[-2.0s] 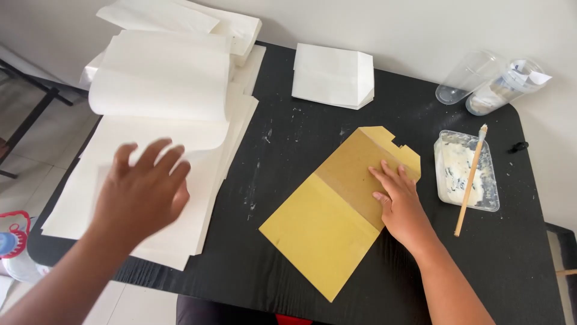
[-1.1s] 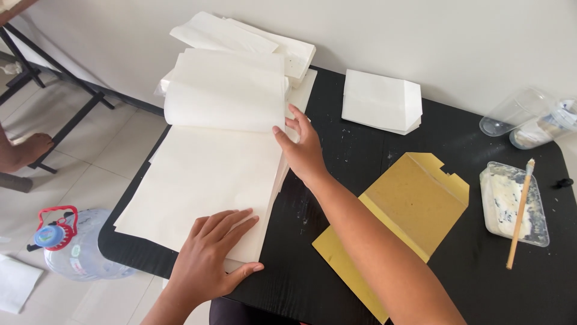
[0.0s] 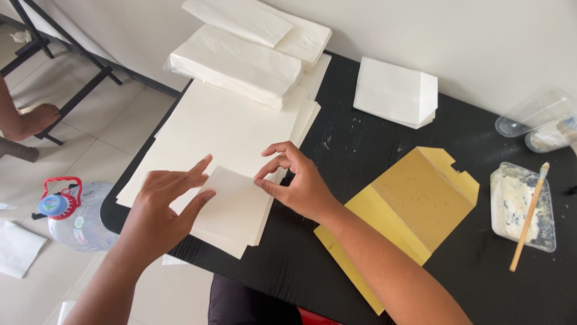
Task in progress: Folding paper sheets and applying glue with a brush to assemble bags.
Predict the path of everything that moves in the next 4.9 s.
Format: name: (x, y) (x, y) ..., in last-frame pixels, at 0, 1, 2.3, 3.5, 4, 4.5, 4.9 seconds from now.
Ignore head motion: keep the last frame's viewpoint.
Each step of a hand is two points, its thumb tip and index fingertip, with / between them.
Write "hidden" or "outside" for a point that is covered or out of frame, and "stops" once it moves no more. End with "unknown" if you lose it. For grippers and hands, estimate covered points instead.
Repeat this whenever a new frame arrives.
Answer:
white paper sheet: (225, 167) (217, 165) (315, 137) (446, 236) outside outside outside
yellow cardboard template: (401, 224) (401, 224) (401, 224) (401, 224) (398, 223) (404, 227) (317, 194)
left hand: (212, 196)/(211, 179) (212, 184)/(209, 181) (144, 54)/(164, 48) (498, 161)/(491, 172) (429, 173)/(433, 152) (439, 148)/(435, 149) (359, 99)/(359, 107)
right hand: (255, 182)/(264, 159) (260, 163)/(259, 159) (466, 217)/(450, 161) (472, 204)/(464, 198) outside outside outside

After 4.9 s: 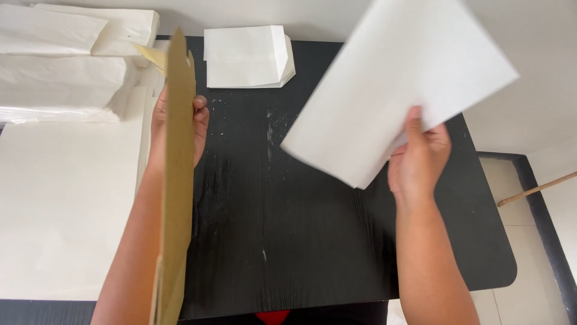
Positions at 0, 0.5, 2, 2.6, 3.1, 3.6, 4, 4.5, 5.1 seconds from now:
white paper sheet: (397, 86) (278, 178) (263, 147) stops
yellow cardboard template: (177, 199) (205, 198) (274, 202) (274, 200) (277, 200) stops
left hand: (179, 81)/(182, 90) (200, 94)/(212, 89) (244, 122)/(242, 122) (241, 123)/(241, 121) (243, 124)/(245, 126) (243, 124)/(245, 123) (242, 125)/(244, 123) (244, 125)/(246, 122) (247, 128)/(249, 125)
right hand: (419, 105)/(417, 96) (329, 140)/(332, 126) (331, 147)/(327, 131) (328, 148)/(321, 131) (326, 150)/(325, 129) (328, 148)/(324, 128) (332, 146)/(324, 127) (332, 147)/(324, 127) (337, 150)/(328, 129)

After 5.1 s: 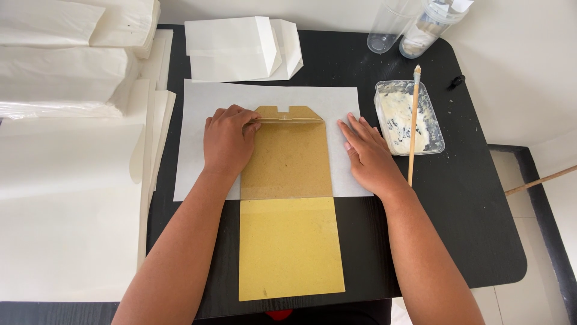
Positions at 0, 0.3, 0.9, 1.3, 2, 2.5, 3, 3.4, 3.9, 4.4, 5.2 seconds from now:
left hand: (254, 122)/(256, 119) (255, 124)/(256, 119) (255, 123)/(257, 119) (292, 150)/(283, 119) (295, 155)/(273, 113) (294, 155)/(272, 112) (293, 156)/(272, 114) (294, 156)/(271, 114) stops
right hand: (347, 145)/(338, 124) (349, 144)/(339, 123) (348, 145)/(340, 124) (347, 145)/(340, 124) (349, 145)/(344, 123) (348, 145)/(343, 123) (338, 146)/(344, 119) (339, 137)/(351, 107) (344, 148)/(352, 127) (346, 140)/(351, 150) (362, 158)/(371, 150)

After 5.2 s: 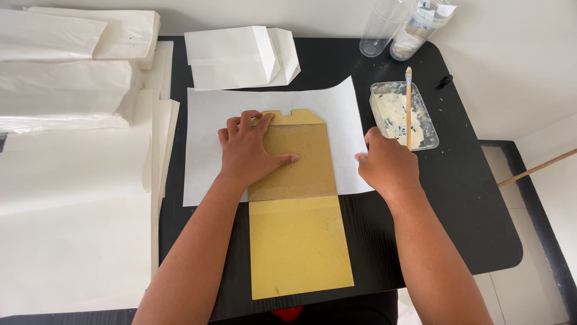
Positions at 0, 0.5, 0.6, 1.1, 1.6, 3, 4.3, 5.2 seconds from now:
white paper sheet: (276, 144) (272, 145) (272, 145) (272, 145) (274, 147) (286, 157) stops
left hand: (296, 158)/(271, 116) (296, 158)/(271, 117) (297, 158)/(271, 117) (289, 145)/(275, 121) (303, 155)/(280, 121) (345, 149)/(339, 111) (329, 199)/(321, 161) (251, 150)/(230, 124)
right hand: (364, 156)/(371, 149) (316, 155)/(320, 160) (306, 158)/(310, 166) (305, 156)/(301, 163) (328, 207)/(342, 173) (349, 217)/(346, 196) (312, 128)/(328, 103) (302, 141)/(308, 114)

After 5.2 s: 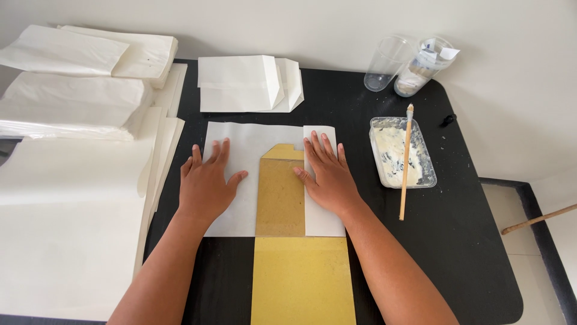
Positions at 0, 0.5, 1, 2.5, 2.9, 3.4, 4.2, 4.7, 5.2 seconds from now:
white paper sheet: (278, 179) (277, 177) (279, 177) (298, 181) (298, 180) (281, 179) (288, 182) (298, 180) (300, 180)
left hand: (243, 171)/(226, 144) (245, 173)/(227, 144) (241, 175)/(220, 146) (288, 192)/(292, 171) (270, 247)/(279, 174) (241, 215)/(229, 207) (245, 228)/(217, 182) (279, 226)/(294, 191) (322, 248)/(316, 209)
right hand: (295, 167)/(305, 141) (294, 166)/(304, 141) (294, 166)/(305, 140) (300, 167)/(304, 139) (302, 163)/(305, 141) (302, 165)/(306, 140) (300, 164)/(306, 142) (305, 164)/(306, 142) (314, 152)/(319, 132)

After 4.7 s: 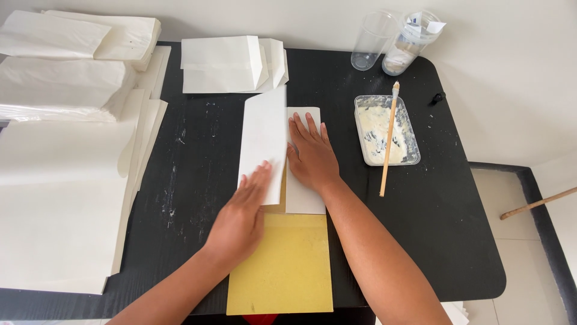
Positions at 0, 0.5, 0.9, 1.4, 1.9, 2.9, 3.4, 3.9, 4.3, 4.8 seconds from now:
white paper sheet: (279, 158) (282, 158) (282, 157) (292, 156) stops
yellow cardboard template: (280, 216) (280, 216) (280, 216) (294, 216) stops
left hand: (257, 201)/(272, 167) (302, 223)/(298, 186) (283, 201)/(277, 159) (301, 203)/(299, 158) (291, 179)/(299, 158) (294, 153)/(302, 135) (301, 137)/(305, 118) (293, 132)/(296, 113) (290, 133)/(293, 113) (295, 136)/(302, 118)
right hand: (288, 143)/(290, 121) (295, 130)/(302, 110) (289, 139)/(297, 112) (300, 132)/(307, 109) (302, 135)/(314, 109) (307, 133)/(316, 111) (300, 157)/(314, 129) (307, 133)/(318, 107) (302, 131)/(317, 108) (315, 127)/(321, 103)

